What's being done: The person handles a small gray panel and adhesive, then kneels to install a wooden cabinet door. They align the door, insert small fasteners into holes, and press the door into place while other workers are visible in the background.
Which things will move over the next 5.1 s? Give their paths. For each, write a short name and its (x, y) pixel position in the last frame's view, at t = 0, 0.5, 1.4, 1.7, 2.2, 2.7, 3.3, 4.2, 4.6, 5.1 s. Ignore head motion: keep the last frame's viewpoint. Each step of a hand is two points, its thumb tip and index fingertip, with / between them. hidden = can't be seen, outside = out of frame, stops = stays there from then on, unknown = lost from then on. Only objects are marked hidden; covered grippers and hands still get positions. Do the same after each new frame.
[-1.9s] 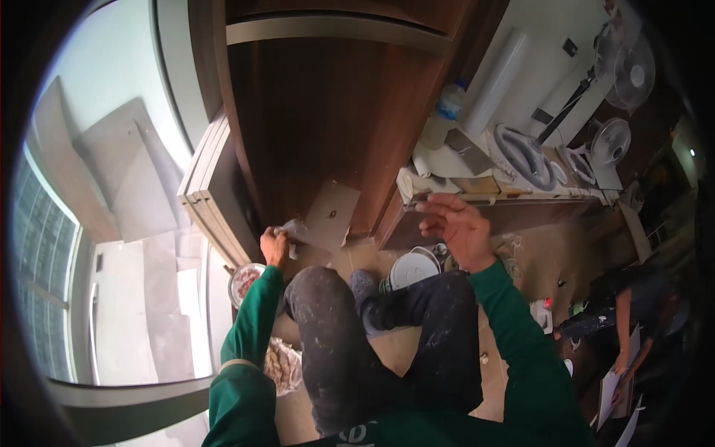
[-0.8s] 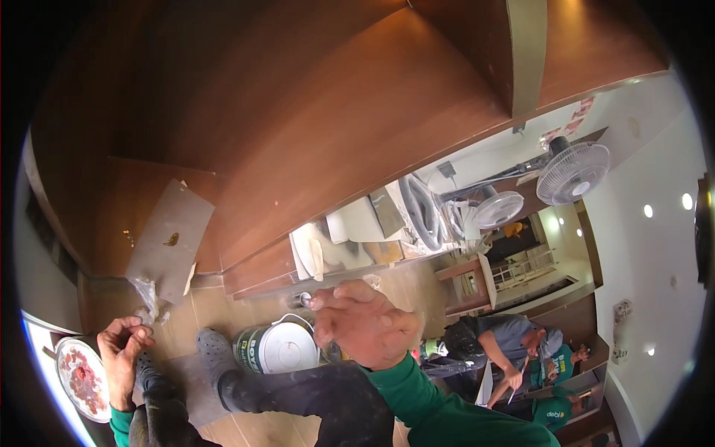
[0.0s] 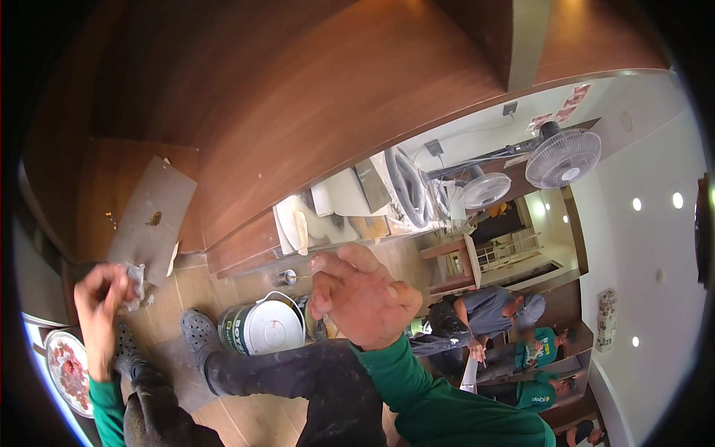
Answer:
left hand: (129, 271)/(131, 270) (460, 52)/(456, 54) (487, 52)/(485, 52) (478, 52)/(481, 52) (484, 53)/(486, 53) (481, 49)/(491, 50) (484, 56)/(486, 53) (481, 76)/(482, 55) (479, 79)/(485, 54) (473, 87)/(486, 69)
right hand: (401, 294)/(343, 242) (401, 267)/(357, 224) (401, 258)/(363, 223) (399, 256)/(362, 222) (392, 252)/(354, 220) (391, 249)/(353, 217) (386, 245)/(350, 217) (386, 244)/(351, 216) (385, 243)/(357, 225) (389, 242)/(352, 213)

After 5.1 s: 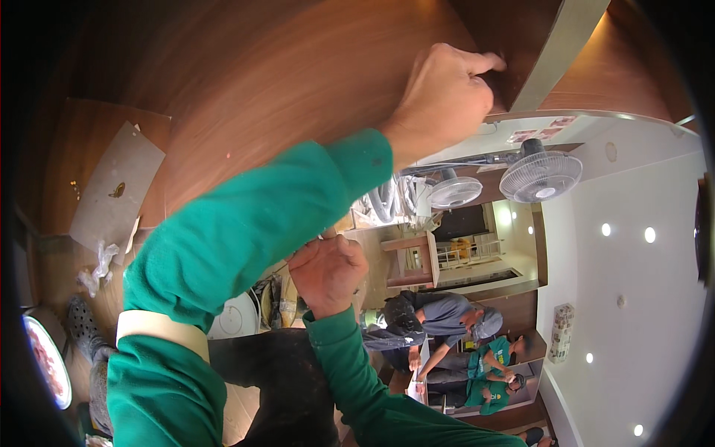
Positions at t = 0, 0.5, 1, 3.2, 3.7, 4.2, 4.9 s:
left hand: (471, 88)/(488, 71) (498, 83)/(471, 41) (473, 72)/(450, 31) unknown
right hand: (349, 240)/(312, 204) (344, 241)/(317, 213) (344, 240)/(307, 205) (405, 254)/(354, 192) (364, 266)/(301, 200) (351, 49)/outside unknown

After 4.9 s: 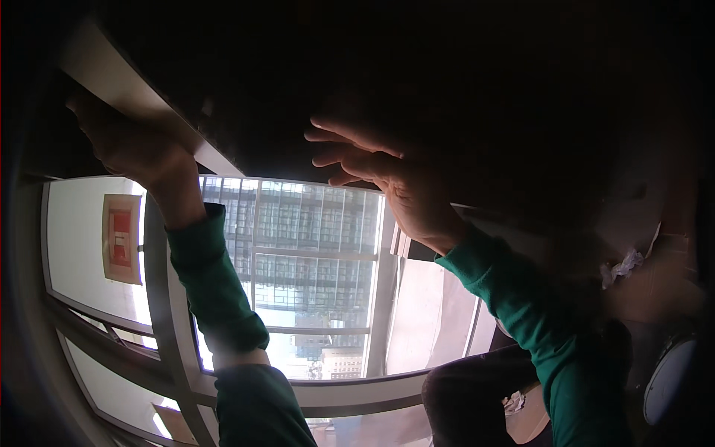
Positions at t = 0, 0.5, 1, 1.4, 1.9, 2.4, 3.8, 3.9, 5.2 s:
left hand: (168, 78)/(85, 92) (92, 96)/(68, 100) (91, 96)/(73, 93) (73, 105)/(81, 67) unknown
right hand: (346, 157)/(322, 122) (275, 137)/(274, 96) (278, 134)/(261, 122) (288, 130)/(273, 120) (385, 175)/(367, 141) (582, 286)/(548, 273) (624, 285)/(629, 260) (618, 299)/(624, 274) (598, 324)/(606, 292)

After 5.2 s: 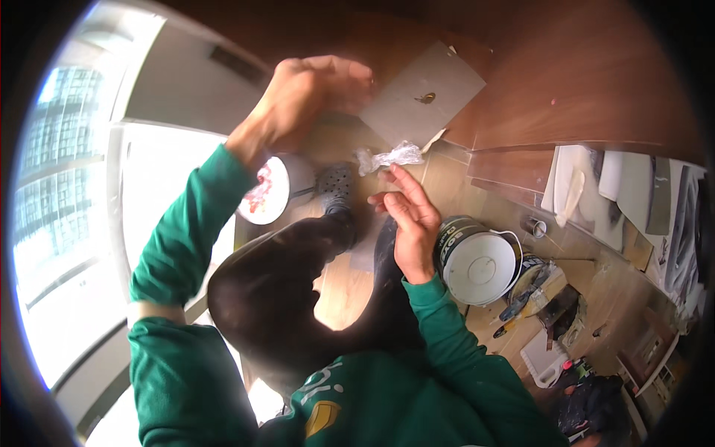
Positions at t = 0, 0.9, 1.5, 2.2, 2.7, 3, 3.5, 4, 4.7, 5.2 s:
small brass fastener cap: hidden (205, 394) (208, 406) (207, 401) (209, 395) (216, 395) (218, 390) (215, 387) (214, 396) (221, 399)
left hand: (352, 84)/(364, 76) (206, 401)/(198, 384) (203, 412)/(210, 399) (196, 401)/(212, 397) (200, 395)/(215, 392) (204, 394)/(221, 392) (204, 388)/(222, 387) (207, 387)/(222, 385) (212, 402)/(221, 393) (219, 401)/(218, 393)
right hand: (390, 197)/(395, 165) (209, 413)/(176, 394) (209, 412)/(180, 391) (214, 411)/(182, 390) (231, 408)/(207, 400) (233, 410)/(202, 396) (234, 408)/(202, 400) (238, 409)/(213, 397) (237, 403)/(213, 403) (231, 406)/(213, 405)

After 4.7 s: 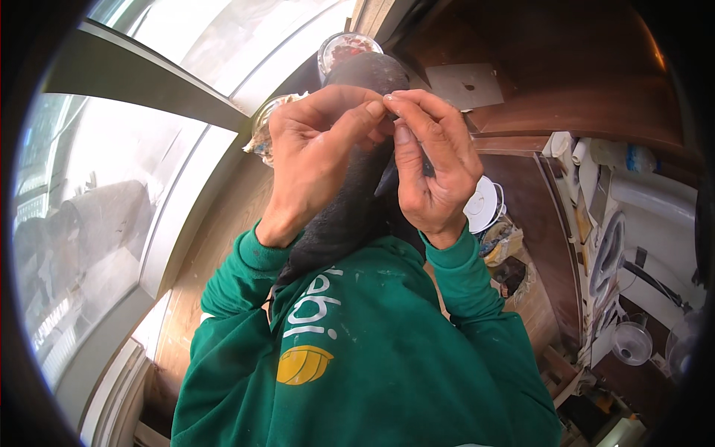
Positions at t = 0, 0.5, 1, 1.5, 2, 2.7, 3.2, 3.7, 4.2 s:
small brass fastener cap: (383, 101) (391, 110) (388, 94) (391, 101) (397, 101) (404, 101) (423, 102) (425, 103) hidden
left hand: (377, 105)/(387, 107) (379, 113)/(384, 103) (383, 104)/(384, 93) (382, 110)/(383, 100) (387, 103)/(385, 100) (402, 90)/(396, 91) (429, 101)/(416, 102) (431, 102)/(418, 103) (438, 86)/(432, 90)
right hand: (409, 124)/(399, 99) (408, 119)/(402, 99) (406, 115)/(401, 93) (414, 117)/(404, 101) (417, 116)/(408, 101) (456, 106)/(459, 101) (461, 101)/(463, 91) (463, 100)/(464, 90) (487, 86)/(482, 77)

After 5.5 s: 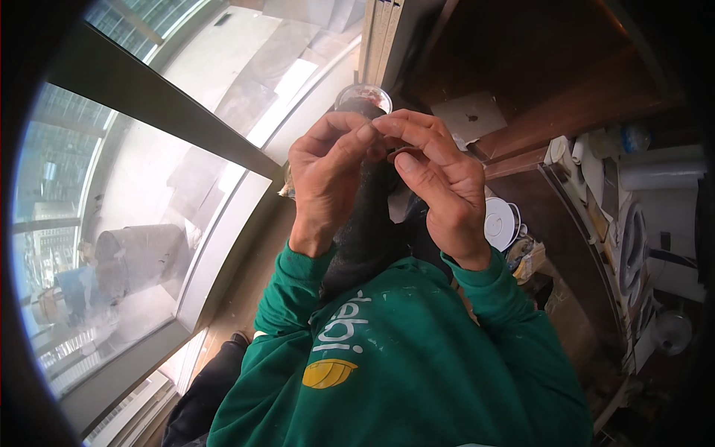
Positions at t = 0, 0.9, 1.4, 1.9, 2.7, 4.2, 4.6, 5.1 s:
small brass fastener cap: (372, 124) (380, 123) (382, 125) (384, 124) (387, 129) hidden hidden hidden
left hand: (362, 131)/(368, 126) (375, 133)/(373, 123) (377, 135)/(374, 126) (383, 134)/(380, 125) (381, 136)/(381, 130) (389, 124)/(382, 108) (352, 153)/(341, 125) (374, 162)/(345, 161)
right hand: (405, 159)/(385, 130) (409, 148)/(395, 127) (410, 147)/(398, 126) (412, 145)/(398, 126) (415, 147)/(402, 128) (474, 121)/(484, 107) (456, 117)/(464, 108) (451, 117)/(458, 105)

